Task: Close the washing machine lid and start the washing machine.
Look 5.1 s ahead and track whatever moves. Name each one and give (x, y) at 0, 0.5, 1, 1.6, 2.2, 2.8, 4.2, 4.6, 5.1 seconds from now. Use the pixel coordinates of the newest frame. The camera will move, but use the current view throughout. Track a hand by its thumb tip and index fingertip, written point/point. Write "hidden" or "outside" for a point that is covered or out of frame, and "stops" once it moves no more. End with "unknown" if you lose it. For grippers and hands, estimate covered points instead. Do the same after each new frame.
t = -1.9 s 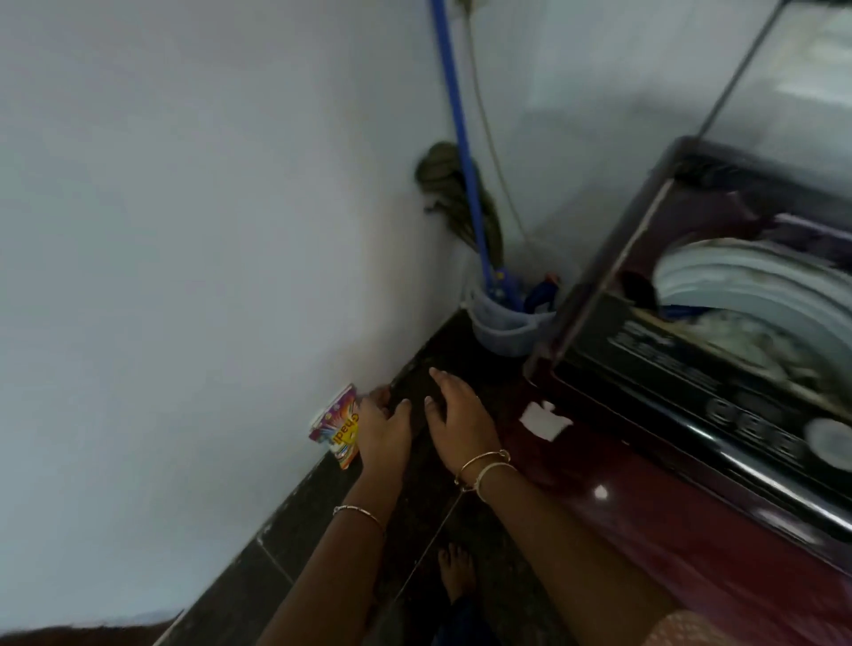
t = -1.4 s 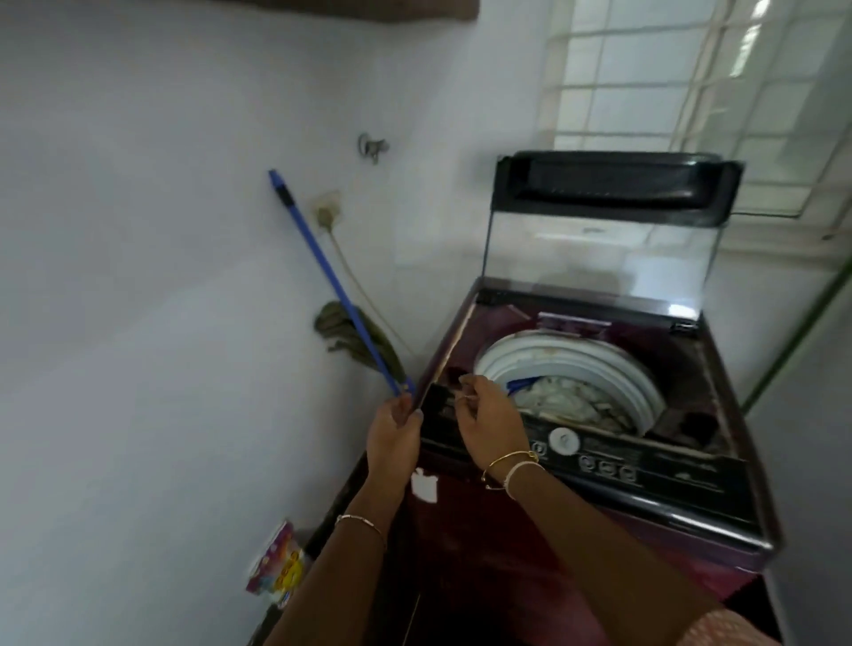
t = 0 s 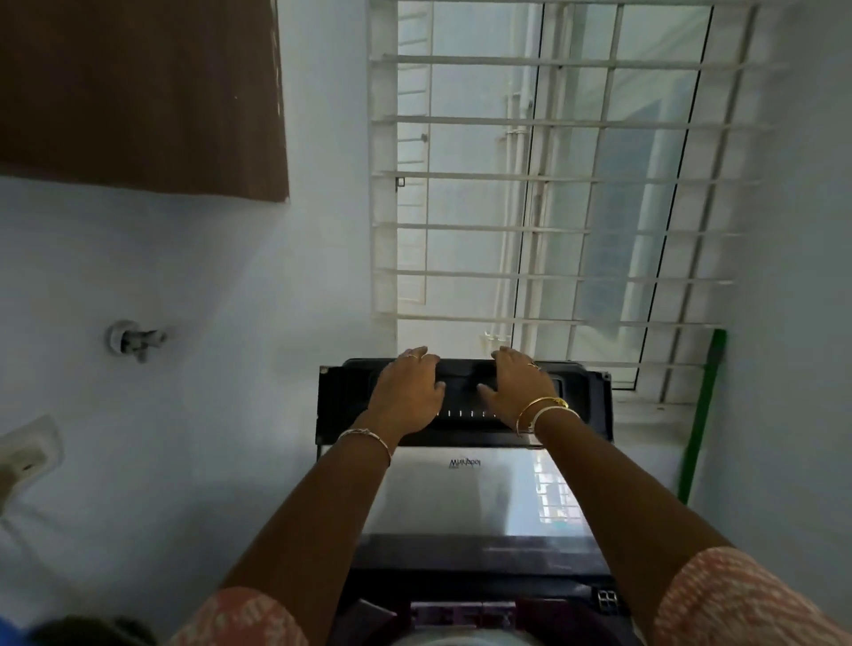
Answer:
glass washing machine lid with black handle: (463, 462) (475, 465) (472, 467) (453, 495) (439, 574) (461, 632) outside (456, 624) (456, 624)
left hand: (441, 377)/(436, 352) (446, 367)/(430, 360) (459, 360)/(432, 378) (486, 532)/(439, 520) outside outside outside outside outside
right hand: (479, 385)/(494, 356) (451, 362)/(474, 366) (452, 381)/(489, 386) (492, 556)/(528, 527) outside outside outside outside outside

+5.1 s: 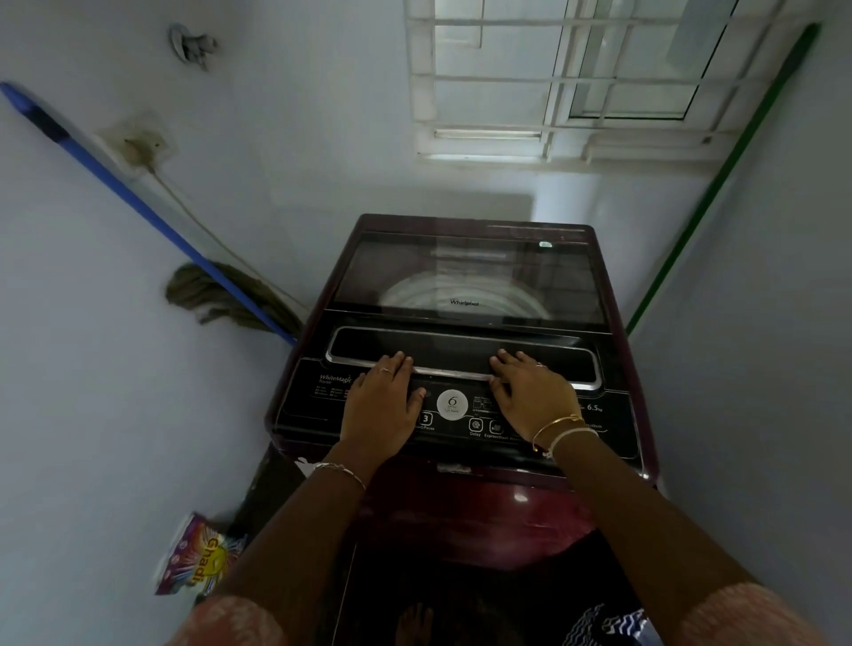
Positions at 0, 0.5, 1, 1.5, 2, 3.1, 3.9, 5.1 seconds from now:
left hand: (421, 386)/(407, 354) (403, 321)/(387, 276) (258, 232)/(238, 191) (196, 180)/(170, 142) (167, 168)/(160, 140) (165, 183)/(160, 159) (259, 205)/(240, 177) (356, 420)/(366, 382)
right hand: (491, 374)/(491, 354) (439, 330)/(441, 303) (312, 260)/(313, 237) (277, 233)/(277, 215) (184, 180)/(179, 150) (218, 184)/(206, 154) (268, 218)/(264, 185) (398, 413)/(381, 376)

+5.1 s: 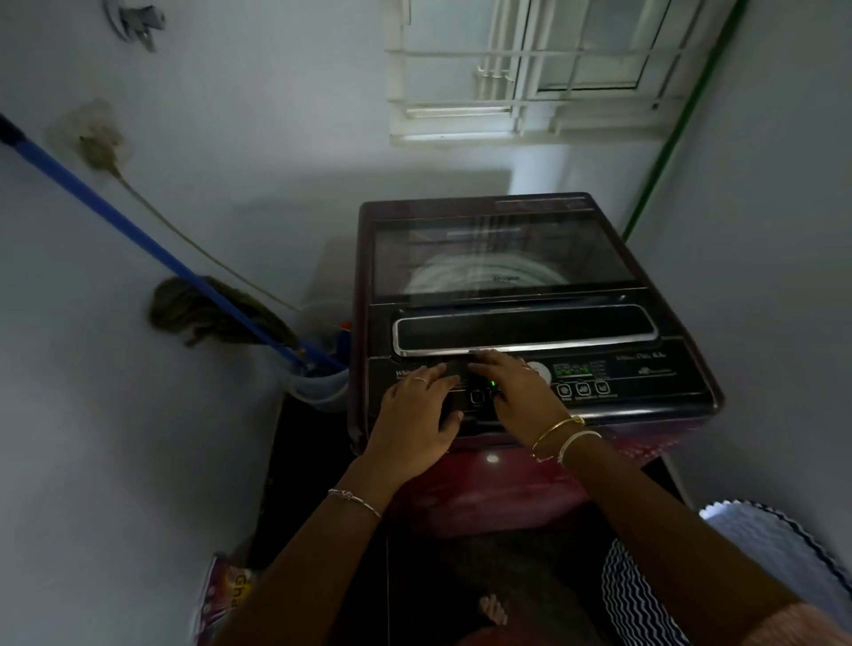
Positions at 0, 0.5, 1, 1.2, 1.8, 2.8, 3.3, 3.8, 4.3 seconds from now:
left hand: (462, 409)/(457, 369) (468, 435)/(463, 388) (473, 437)/(466, 386) stops
right hand: (500, 393)/(470, 361) (519, 447)/(493, 407) (512, 465)/(492, 410) (508, 450)/(492, 406) (505, 445)/(489, 398) (510, 459)/(490, 405) (507, 449)/(489, 401) (509, 457)/(491, 403) (532, 454)/(510, 402)

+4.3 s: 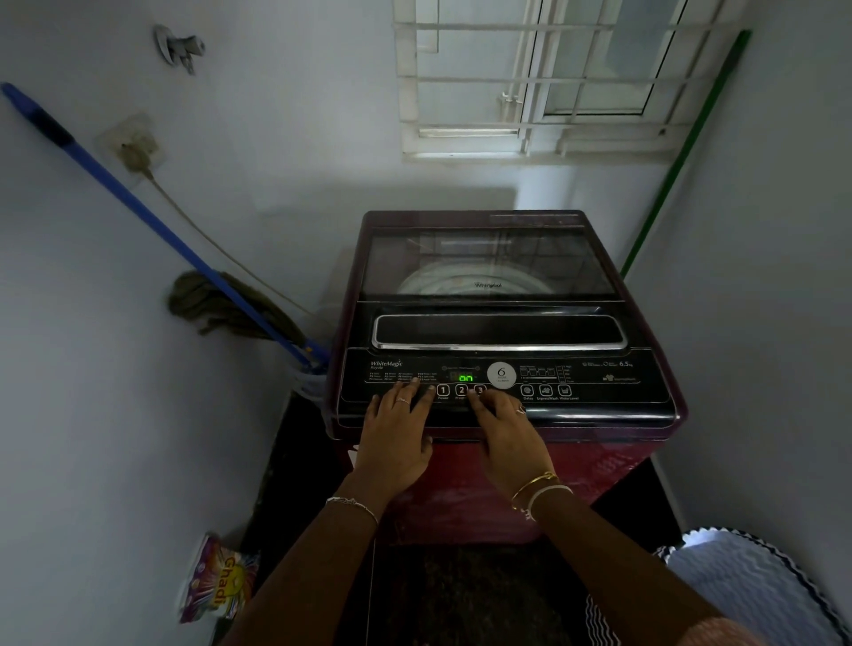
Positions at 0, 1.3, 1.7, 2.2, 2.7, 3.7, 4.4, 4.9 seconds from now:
right hand: (488, 445)/(471, 396) (483, 448)/(467, 396) (484, 448)/(468, 396) (482, 444)/(468, 392) (481, 450)/(475, 395) (500, 441)/(491, 394) stops

